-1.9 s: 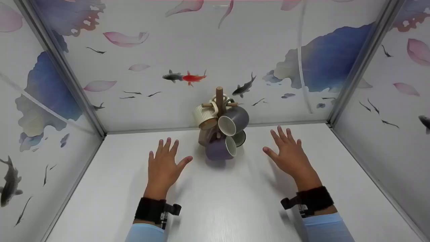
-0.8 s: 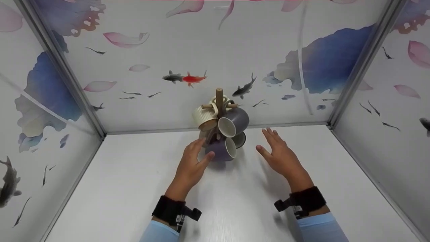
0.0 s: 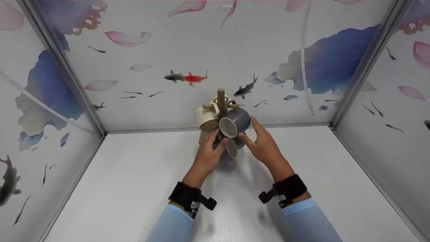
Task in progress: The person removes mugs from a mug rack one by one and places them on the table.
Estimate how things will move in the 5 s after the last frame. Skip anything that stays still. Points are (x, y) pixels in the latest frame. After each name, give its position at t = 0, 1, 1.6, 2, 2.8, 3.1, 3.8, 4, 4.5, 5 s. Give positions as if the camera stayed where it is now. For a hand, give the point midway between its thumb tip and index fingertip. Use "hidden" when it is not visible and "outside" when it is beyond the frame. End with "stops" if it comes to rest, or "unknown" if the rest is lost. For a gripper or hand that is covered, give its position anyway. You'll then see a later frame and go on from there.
dark gray mug: (235, 122) (235, 122) (237, 122) (241, 126) (236, 129) (232, 129) (229, 134) (225, 135) (221, 138) (221, 136)
left hand: (226, 133) (229, 131) (230, 131) (236, 137) (232, 141) (229, 140) (229, 141) (227, 141) (223, 140) (222, 137)
right hand: (249, 126) (245, 125) (246, 124) (251, 128) (245, 129) (240, 130) (238, 134) (236, 135) (234, 143) (243, 138)

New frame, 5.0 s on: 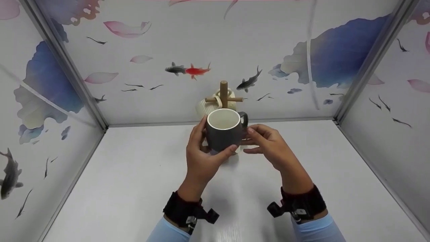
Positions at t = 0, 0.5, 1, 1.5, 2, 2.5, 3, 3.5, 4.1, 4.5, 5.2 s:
dark gray mug: (224, 130) (225, 133) (225, 141) (229, 144) (232, 141) (246, 127) (271, 118) (290, 121) (298, 128) (306, 132) (316, 139)
left hand: (225, 131) (225, 132) (225, 139) (227, 143) (227, 140) (234, 135) (251, 146) (259, 154) (263, 160) (265, 161) (267, 164)
right hand: (247, 132) (254, 127) (252, 137) (252, 148) (256, 145) (267, 135) (288, 127) (302, 129) (314, 134) (320, 138) (330, 145)

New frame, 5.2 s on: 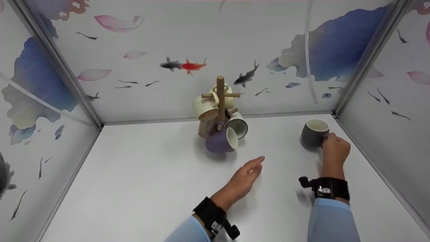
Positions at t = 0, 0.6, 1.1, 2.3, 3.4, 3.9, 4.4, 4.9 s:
left hand: (266, 160) (267, 162) (266, 162) (258, 149) (209, 135) (211, 141) (214, 142) (214, 142)
right hand: (329, 139) (333, 140) (331, 141) (323, 123) (245, 131) (234, 139) stops

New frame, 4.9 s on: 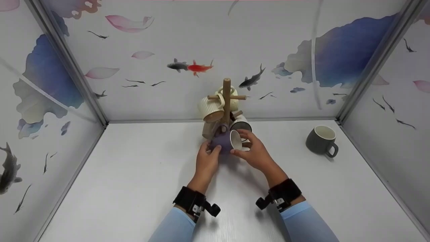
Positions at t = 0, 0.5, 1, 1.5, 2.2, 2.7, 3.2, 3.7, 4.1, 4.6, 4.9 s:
purple mug: (226, 141) (227, 141) (229, 142) (236, 139) (248, 134) (242, 136) (237, 138) (232, 131) (236, 131) (244, 135) (242, 134)
left hand: (218, 143) (219, 142) (219, 140) (226, 139) (246, 143) (242, 142) (239, 141) (235, 136) (237, 136) (241, 139) (237, 135)
right hand: (237, 141) (238, 141) (239, 142) (244, 138) (255, 128) (249, 129) (245, 130) (255, 123) (256, 122) (262, 127) (270, 127)

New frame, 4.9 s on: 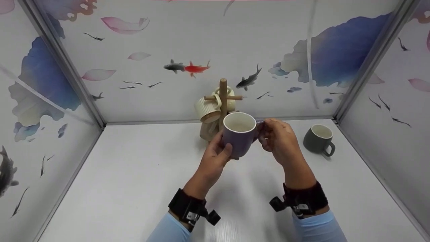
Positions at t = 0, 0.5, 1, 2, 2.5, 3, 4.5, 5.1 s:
purple mug: (239, 134) (239, 134) (238, 133) (266, 120) (275, 125) (289, 132) (298, 137) (297, 137)
left hand: (234, 136) (231, 134) (228, 134) (249, 146) (251, 152) (254, 154) (262, 160) (262, 161)
right hand: (266, 127) (266, 133) (259, 142) (286, 126) (290, 127) (299, 134) (309, 141) (307, 141)

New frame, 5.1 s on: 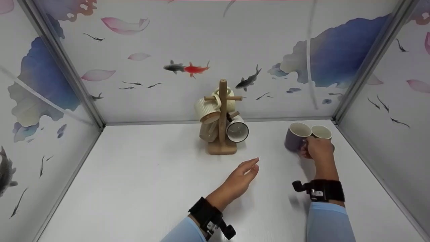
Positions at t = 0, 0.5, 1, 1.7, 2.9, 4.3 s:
left hand: (261, 162) (261, 161) (255, 156) (227, 142) (199, 122) (206, 112)
right hand: (307, 142) (310, 141) (314, 128) (280, 123) (237, 118) (217, 111)

